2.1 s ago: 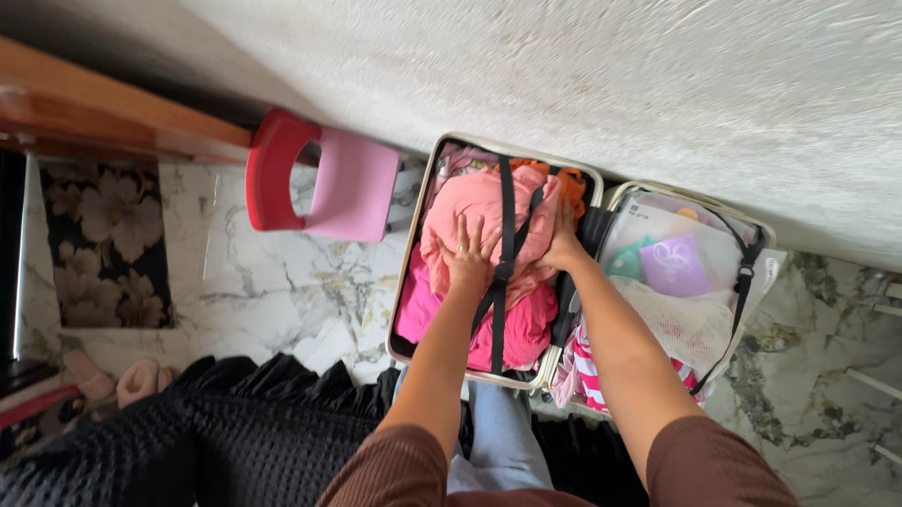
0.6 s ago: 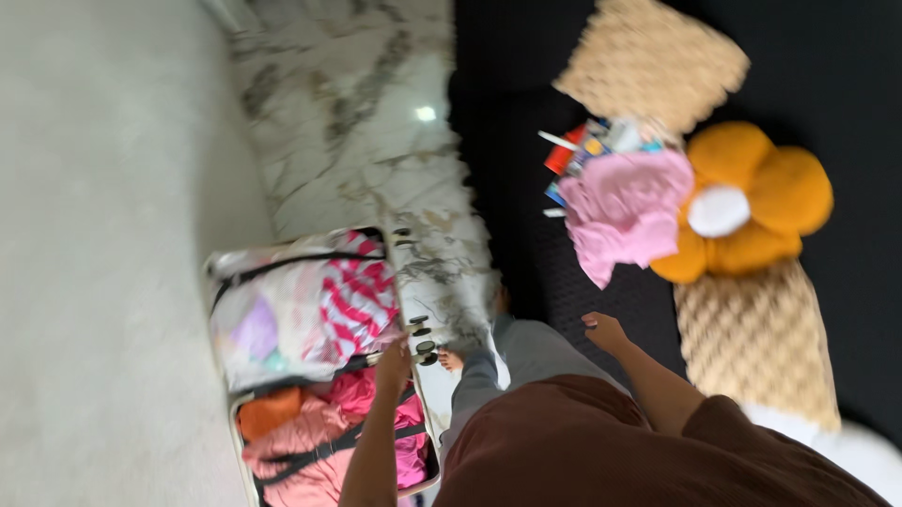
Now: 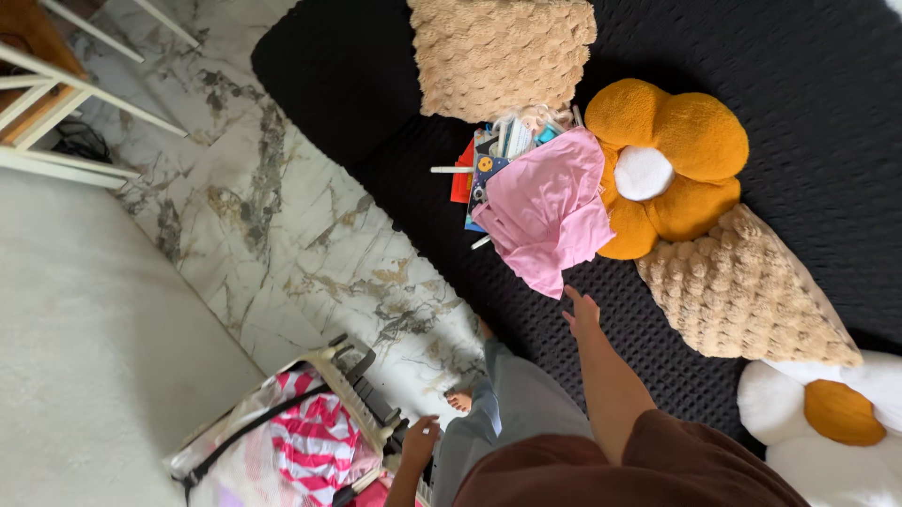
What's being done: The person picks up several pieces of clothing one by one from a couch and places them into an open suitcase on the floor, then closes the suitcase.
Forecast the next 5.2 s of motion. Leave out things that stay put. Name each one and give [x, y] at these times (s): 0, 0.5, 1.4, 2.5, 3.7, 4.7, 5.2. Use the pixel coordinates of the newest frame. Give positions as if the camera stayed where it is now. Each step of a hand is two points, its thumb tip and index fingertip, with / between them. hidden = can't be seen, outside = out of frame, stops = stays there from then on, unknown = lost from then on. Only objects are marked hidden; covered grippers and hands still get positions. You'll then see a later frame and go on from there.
light pink garment: [547, 207] [529, 200] [326, 380] outside outside [282, 504] outside
left hand: [442, 418]/[442, 409] [438, 386]/[440, 382] [316, 378]/[318, 357] outside outside outside [305, 506]/[323, 495]
right hand: [563, 281]/[578, 290] [540, 236]/[545, 235] [384, 477]/[368, 445] outside [262, 491]/[278, 473] [284, 481]/[287, 476] outside

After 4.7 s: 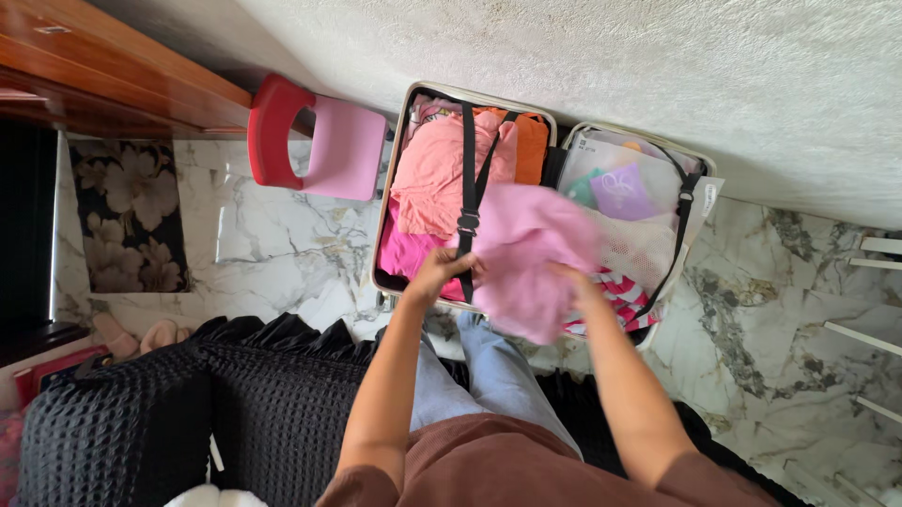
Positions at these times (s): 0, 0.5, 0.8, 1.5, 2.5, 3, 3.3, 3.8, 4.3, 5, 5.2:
light pink garment: [530, 258] [438, 210] [442, 229] [448, 233] [456, 211] [468, 206] [480, 226] stops
cream hard-shell suitcase: [543, 218] [543, 218] [543, 218] [543, 218] [543, 218] [543, 218] [544, 219] [542, 223] [543, 220] [502, 231] [503, 237]
left hand: [472, 258]/[477, 270] [510, 273]/[500, 278] [498, 283]/[488, 277] [447, 290]/[470, 231] [417, 270]/[434, 226] [394, 232]/[377, 229] [393, 239]/[387, 238] [397, 254]/[389, 256] [398, 260]/[389, 263] [360, 258]/[360, 255] [413, 267]/[411, 243]
right hand: [545, 273]/[540, 259] [476, 227]/[476, 220] [490, 238]/[492, 230] [468, 286]/[490, 218] [469, 275]/[493, 212] [439, 242]/[451, 221] [428, 217]/[439, 206] [388, 216]/[404, 224] [386, 214]/[396, 221] [402, 238]/[414, 244] [467, 243]/[469, 245]

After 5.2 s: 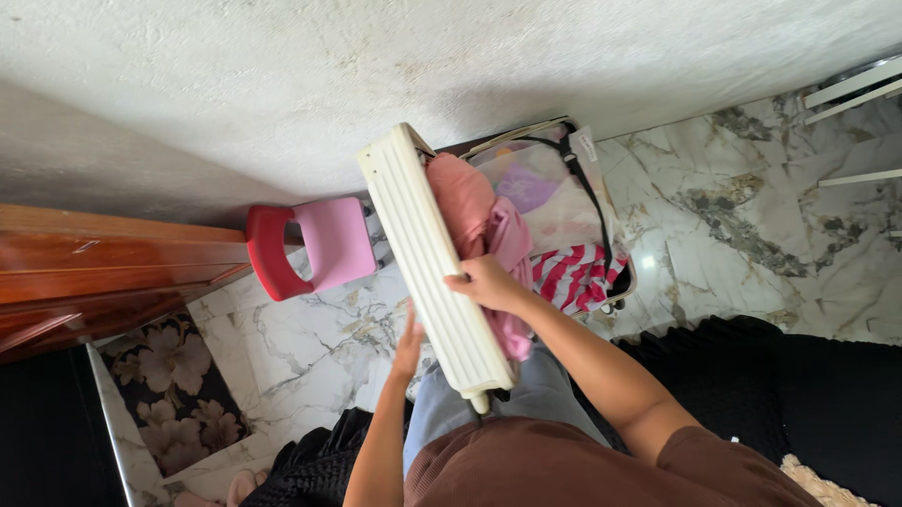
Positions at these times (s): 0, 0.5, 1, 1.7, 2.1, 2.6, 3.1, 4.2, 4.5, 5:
cream hard-shell suitcase: [479, 261] [559, 244] [611, 232] [634, 219] [628, 193] [625, 185] [609, 191] [579, 181] [580, 181] [591, 175]
left hand: [421, 322]/[412, 301] [551, 339]/[550, 282] [582, 306]/[598, 265] [657, 242]/[656, 200] [656, 216]/[652, 177] [658, 214]/[652, 177] [658, 212]/[652, 174] [576, 243]/[610, 190] [559, 248]/[612, 189] [563, 251]/[611, 190]
right hand: [446, 281]/[451, 282] [631, 247]/[626, 238] [634, 254]/[642, 199] [654, 237]/[650, 202] [647, 220]/[640, 195] [622, 150]/[619, 140] [620, 127]/[597, 148] [593, 213]/[611, 201] [599, 211]/[618, 198] [609, 230]/[634, 211]

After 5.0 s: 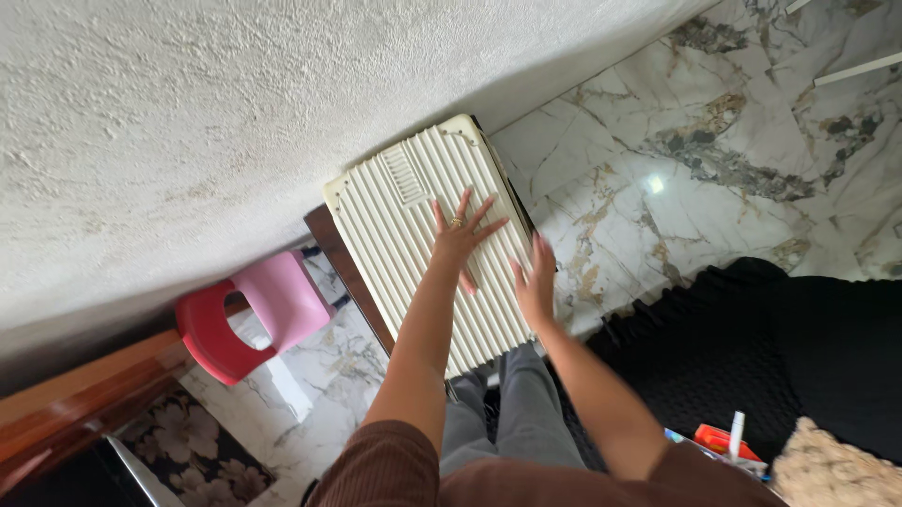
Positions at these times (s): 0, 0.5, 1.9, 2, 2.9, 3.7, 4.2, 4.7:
cream hard-shell suitcase: [434, 246] [442, 240] [437, 249] [442, 241] [440, 249] [446, 247] [447, 243] [455, 241]
left hand: [462, 299]/[506, 220] [460, 299]/[513, 225] [456, 301]/[502, 223] [464, 299]/[505, 220] [529, 318]/[540, 286] [526, 340]/[536, 294] [518, 318]/[530, 289] [488, 301]/[453, 267]
right hand: [514, 264]/[537, 239] [428, 371]/[424, 370] [446, 370]/[439, 367] [459, 367]/[451, 363] [447, 368]/[443, 370] [444, 368]/[441, 369] [429, 366]/[427, 367] [433, 372]/[430, 375]

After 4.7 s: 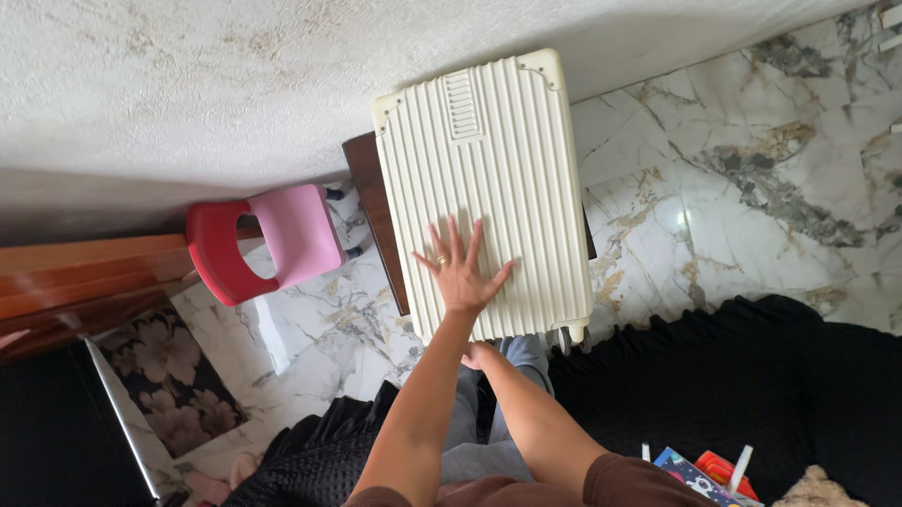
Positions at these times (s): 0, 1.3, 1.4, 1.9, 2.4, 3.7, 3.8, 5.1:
cream hard-shell suitcase: [483, 197] [487, 202] [486, 200] [488, 215] [495, 216] [500, 218] [500, 216] [530, 233]
left hand: [514, 264]/[479, 219] [566, 241]/[546, 170] [564, 239]/[544, 170] [555, 243]/[537, 195] [483, 276]/[425, 256] [452, 353]/[440, 324] [452, 353]/[439, 326] [417, 269]/[419, 254]
right hand: [439, 344]/[435, 347] [457, 339]/[449, 337] [452, 353]/[446, 352] [571, 245]/[592, 219] [551, 203]/[575, 193] [556, 201]/[566, 187] [560, 204]/[569, 191] [580, 281]/[591, 283]

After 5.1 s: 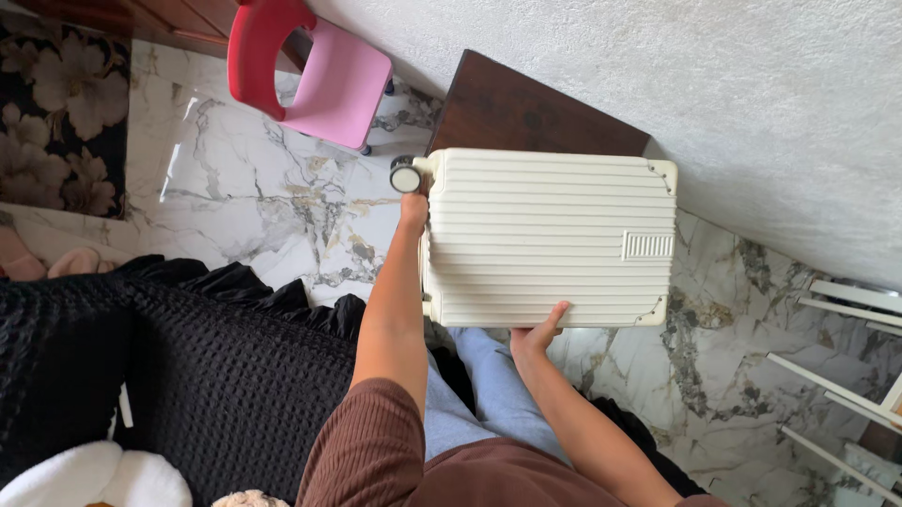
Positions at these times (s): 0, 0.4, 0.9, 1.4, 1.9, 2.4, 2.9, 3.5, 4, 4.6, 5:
cream hard-shell suitcase: [547, 239] [555, 228] [552, 238] [559, 233] [558, 231] [558, 229] [555, 224] [565, 214] [566, 212] [601, 204] [597, 197]
left hand: [422, 195]/[431, 182] [437, 159]/[445, 148] [448, 124]/[449, 120] [445, 118]/[452, 122] [447, 138]/[454, 125] [450, 123]/[458, 120] [436, 120]/[438, 113] [404, 128]/[407, 131] [413, 137]/[419, 135] [545, 205]/[551, 185] [656, 262]/[673, 211]
right hand: [567, 305]/[559, 309] [555, 301]/[525, 287] [498, 315]/[499, 314] [465, 178]/[503, 140] [466, 179]/[504, 141] [466, 176]/[503, 140] [464, 170]/[500, 132] [467, 167]/[499, 123] [463, 179]/[493, 131] [605, 195]/[669, 175] [671, 244]/[720, 235]

